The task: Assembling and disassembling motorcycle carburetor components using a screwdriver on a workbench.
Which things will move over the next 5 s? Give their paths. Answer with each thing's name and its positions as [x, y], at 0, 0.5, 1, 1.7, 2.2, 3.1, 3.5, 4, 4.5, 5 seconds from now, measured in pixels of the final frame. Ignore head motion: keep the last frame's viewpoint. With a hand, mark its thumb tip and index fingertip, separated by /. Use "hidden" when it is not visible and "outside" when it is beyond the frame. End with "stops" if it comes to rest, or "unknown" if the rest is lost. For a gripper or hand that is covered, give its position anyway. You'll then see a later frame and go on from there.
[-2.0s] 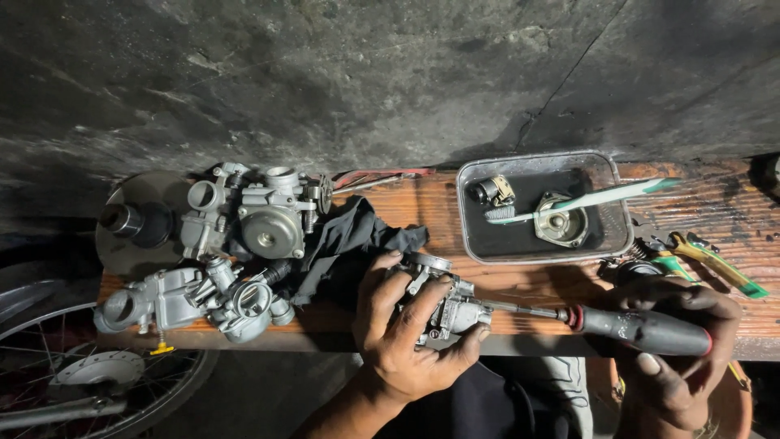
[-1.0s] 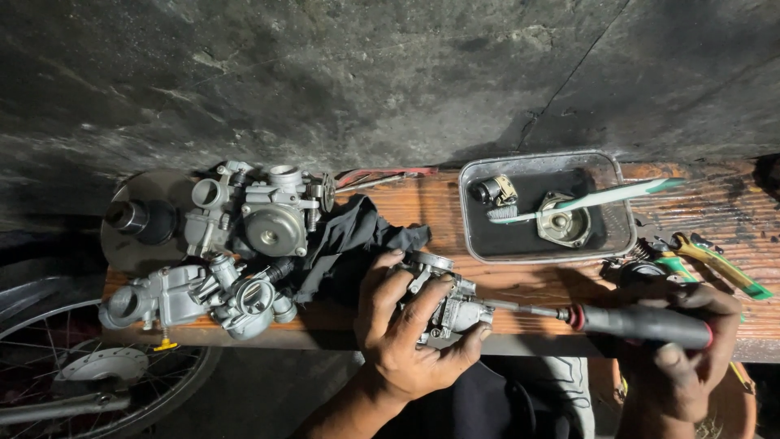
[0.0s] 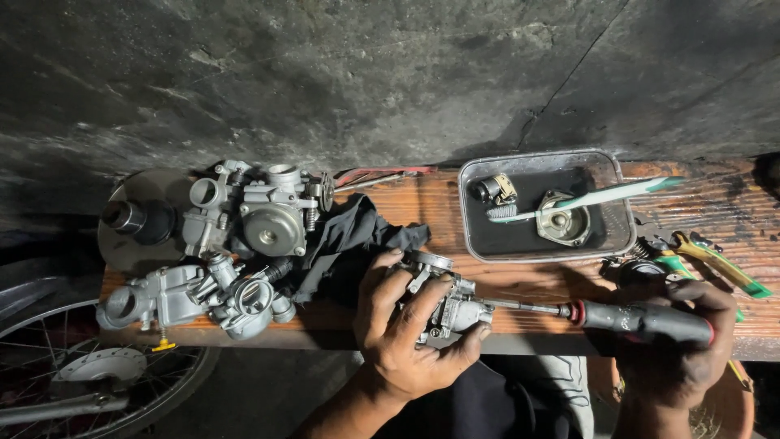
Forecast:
red and black screwdriver: [609, 317] [611, 323] [611, 323] [629, 324] [528, 283] hidden hidden hidden hidden hidden
left hand: [483, 326]/[448, 284] [484, 326]/[449, 281] [485, 327]/[450, 283] [483, 331]/[446, 284] [482, 331]/[444, 286] [474, 319]/[442, 287] [476, 325]/[444, 287] [471, 319]/[442, 286] stops
right hand: [696, 356]/[683, 299] [686, 363]/[687, 299] [674, 368]/[691, 306] [692, 369]/[710, 335] [551, 331]/[568, 304] [469, 306]/[472, 296] [471, 304]/[472, 299] [471, 308]/[476, 297] [469, 305]/[476, 298] [474, 305]/[469, 288]

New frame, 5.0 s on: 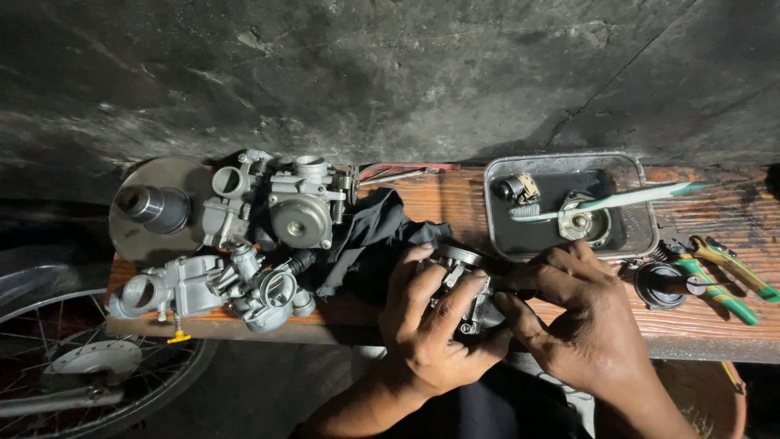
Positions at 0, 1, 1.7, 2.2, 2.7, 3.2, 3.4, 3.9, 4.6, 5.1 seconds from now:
small silver carburetor body: [466, 296] [465, 296] [471, 292] [482, 292] [482, 294] [477, 294] [481, 296] [480, 289] [481, 278] [482, 279]
red and black screwdriver: hidden hidden [547, 272] [547, 272] [547, 272] [547, 272] [547, 272] [547, 272] [555, 273] [592, 307]
left hand: [506, 310]/[480, 281] [510, 309]/[481, 279] [519, 321]/[485, 275] [522, 319]/[486, 272] [522, 322]/[485, 274] [515, 341]/[476, 296] [506, 354]/[466, 305] [500, 342]/[445, 253] [506, 302]/[472, 239] [515, 297]/[472, 241]
right hand: [504, 299]/[498, 282] [504, 300]/[509, 298] [617, 304]/[635, 303] [611, 267]/[631, 277] [614, 268]/[629, 282] [526, 340]/[526, 293] [522, 334]/[507, 279] [495, 333]/[521, 272] [557, 319]/[583, 288] [613, 336]/[629, 314]

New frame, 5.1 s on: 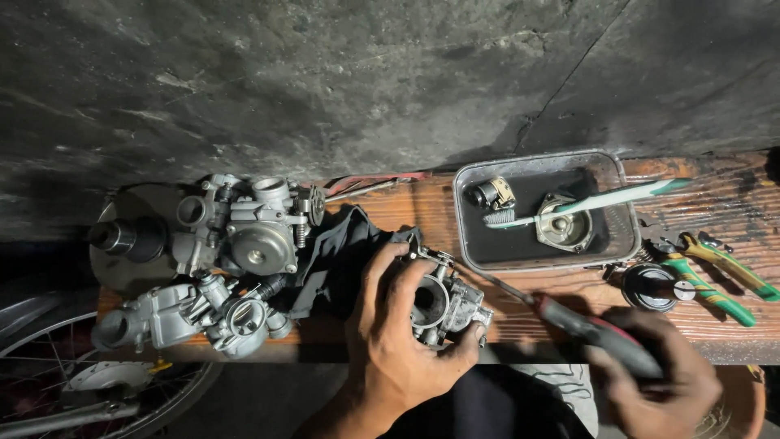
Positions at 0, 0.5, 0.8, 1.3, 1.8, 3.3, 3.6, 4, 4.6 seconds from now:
red and black screwdriver: [568, 320] [602, 333] [603, 335] [602, 333] [600, 331] [599, 318] stops
right hand: [595, 346]/[612, 322] [658, 356]/[657, 327] [654, 353]/[655, 327] [654, 350]/[654, 324] [654, 351]/[652, 329] [671, 353]/[691, 312] [698, 343]/[690, 302] [659, 351]/[692, 308] [681, 358]/[684, 304]

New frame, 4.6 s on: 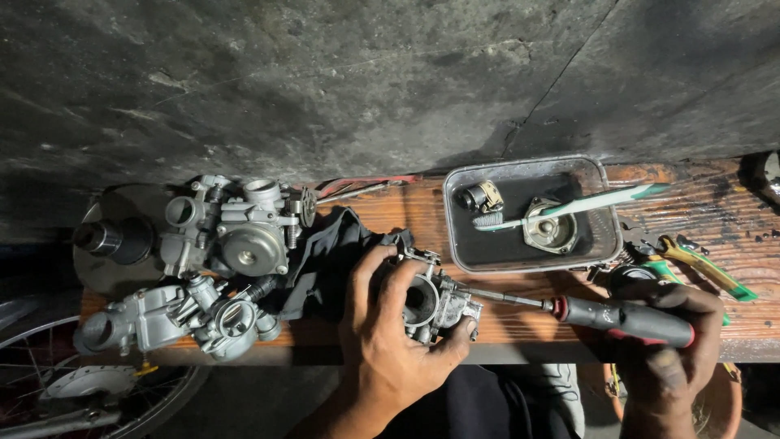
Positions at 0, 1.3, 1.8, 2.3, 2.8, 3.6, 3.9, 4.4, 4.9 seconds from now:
right hand: [664, 355]/[667, 303] [675, 340]/[670, 299] [685, 340]/[670, 304] [681, 364]/[669, 299] [652, 359]/[673, 298] [676, 343]/[672, 304] [654, 365]/[683, 302] [640, 349]/[679, 307] [641, 351]/[682, 312]

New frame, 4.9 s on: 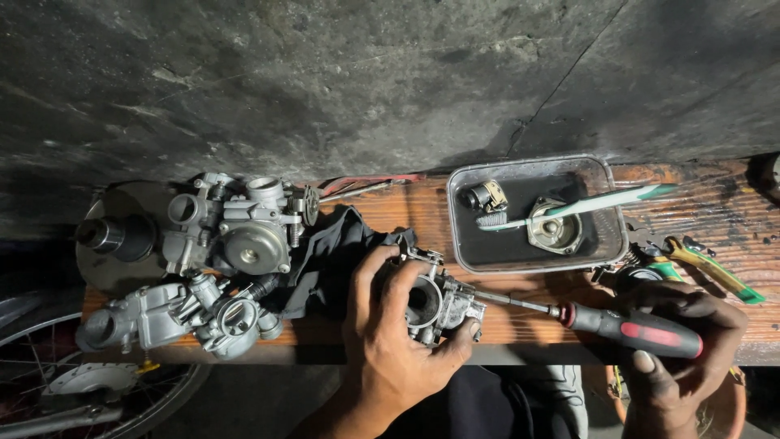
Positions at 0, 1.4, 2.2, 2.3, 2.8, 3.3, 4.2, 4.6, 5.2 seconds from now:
red and black screwdriver: [597, 321] [600, 321] [599, 318] [599, 316] [600, 319] [599, 320] [600, 321] [601, 320] [568, 311]
right hand: [645, 354]/[687, 314] [647, 357]/[691, 310] [662, 359]/[690, 306] [686, 347]/[679, 305] [673, 363]/[682, 308] [668, 360]/[681, 306] [647, 355]/[689, 313] [627, 348]/[671, 339] [609, 352]/[631, 327]

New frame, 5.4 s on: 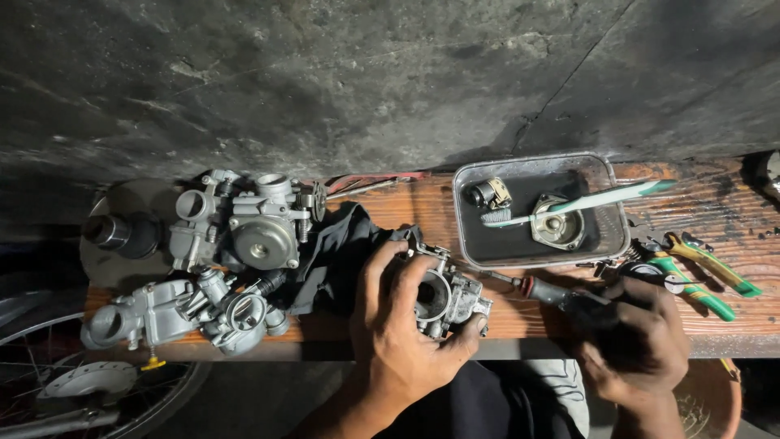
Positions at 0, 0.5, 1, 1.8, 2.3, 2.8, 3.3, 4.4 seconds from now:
small silver carburetor body: [441, 296] [439, 295] [438, 293] [433, 300] [436, 302] [432, 309] [431, 321] [424, 306]
red and black screwdriver: [556, 296] [556, 303] [535, 287] hidden hidden hidden hidden [565, 301]
left hand: [478, 314]/[430, 260] [479, 320]/[427, 257] [477, 319]/[428, 257] [480, 329]/[429, 271] [479, 337]/[432, 278] [483, 347]/[436, 296] [484, 360]/[446, 332] [458, 343]/[428, 317]
right hand: [583, 340]/[612, 311] [574, 345]/[609, 316] [557, 337]/[576, 293] [471, 294]/[467, 277] [473, 308]/[464, 291] [474, 318]/[467, 303] [480, 337]/[480, 329] [596, 334]/[624, 304]

